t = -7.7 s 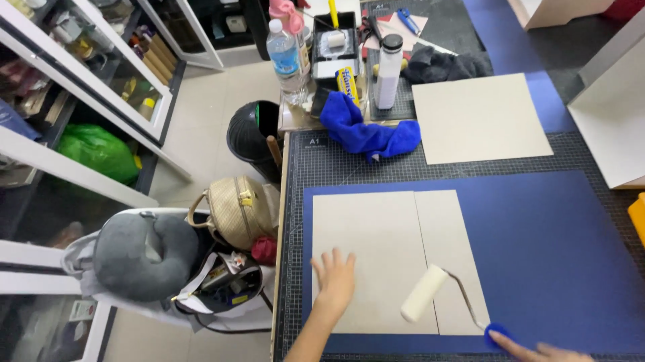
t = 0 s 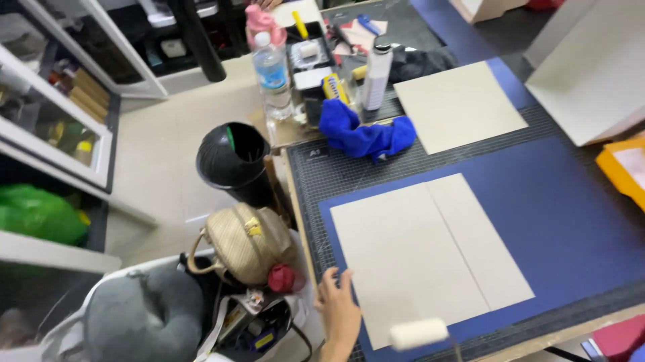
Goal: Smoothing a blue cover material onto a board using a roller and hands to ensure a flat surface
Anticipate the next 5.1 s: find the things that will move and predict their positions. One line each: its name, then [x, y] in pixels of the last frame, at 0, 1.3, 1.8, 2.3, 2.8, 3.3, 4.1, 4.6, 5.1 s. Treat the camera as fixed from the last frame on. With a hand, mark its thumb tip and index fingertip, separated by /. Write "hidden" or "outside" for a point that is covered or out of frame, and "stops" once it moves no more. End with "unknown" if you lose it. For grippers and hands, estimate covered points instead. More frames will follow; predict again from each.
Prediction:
large grey board: [405, 259] [405, 259] [405, 259] [415, 240] [466, 228] [429, 228] [409, 243] [413, 245] [415, 251]
narrow grey board strip: [476, 239] hidden [494, 227] [508, 212] stops

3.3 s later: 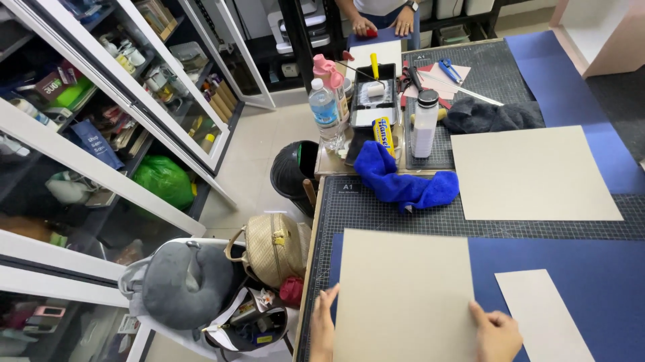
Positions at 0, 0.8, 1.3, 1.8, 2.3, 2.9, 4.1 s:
large grey board: [407, 302] [395, 309] [396, 313] [398, 320] [399, 322] [396, 321] [401, 302]
left hand: [319, 291]/[338, 284] [325, 295]/[336, 295] [332, 296]/[334, 302] [329, 314]/[339, 296] [328, 316]/[340, 297] [328, 317]/[340, 297] [392, 268]/[369, 245]
right hand: [474, 302]/[478, 320] [460, 310]/[463, 328] [458, 308]/[463, 324] [458, 305]/[463, 323] [458, 307]/[461, 325] [458, 306]/[460, 321] [413, 300]/[428, 275]

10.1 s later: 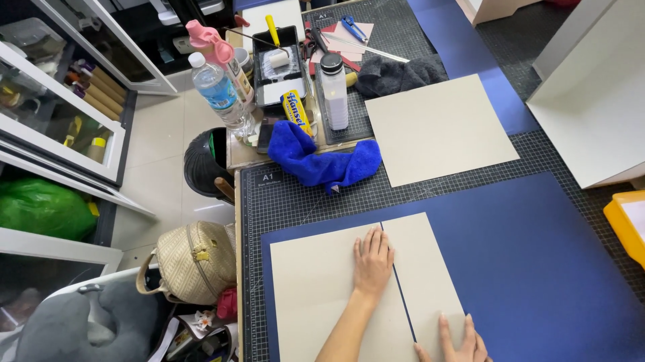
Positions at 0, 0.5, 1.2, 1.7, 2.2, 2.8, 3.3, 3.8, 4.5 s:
narrow grey board strip: [427, 282] [430, 287] [430, 292] stops
left hand: [392, 248]/[385, 233] [397, 251]/[386, 234] [396, 251]/[386, 235] [399, 251]/[390, 234] [399, 251]/[391, 234] [398, 250]/[391, 233] [398, 260]/[390, 234] [399, 265]/[391, 239] [348, 290]/[338, 265]
right hand: [417, 345]/[444, 316] [420, 345]/[441, 316] outside/[449, 338] outside/[438, 341] outside/[436, 341] outside/[435, 340] outside/[433, 337] [406, 352]/[407, 321] [420, 332]/[410, 304]

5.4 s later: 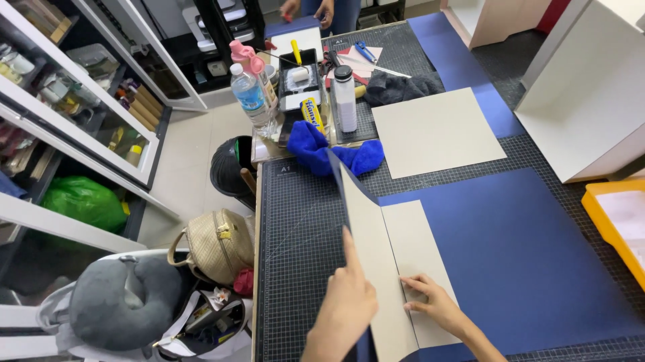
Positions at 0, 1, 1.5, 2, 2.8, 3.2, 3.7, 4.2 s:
large grey board: [377, 261] hidden hidden [388, 228] [401, 224] [399, 224] [394, 232] [393, 232]
large blue cover sheet: [479, 261] hidden hidden [480, 233] [491, 234] [490, 236] [490, 240] [486, 235]
right hand: [403, 304]/[398, 279] [393, 209]/[423, 187] [394, 210]/[424, 188] [394, 212]/[424, 193] [424, 336]/[455, 288] [424, 339]/[454, 291] [395, 256]/[397, 243] [382, 205]/[389, 213]

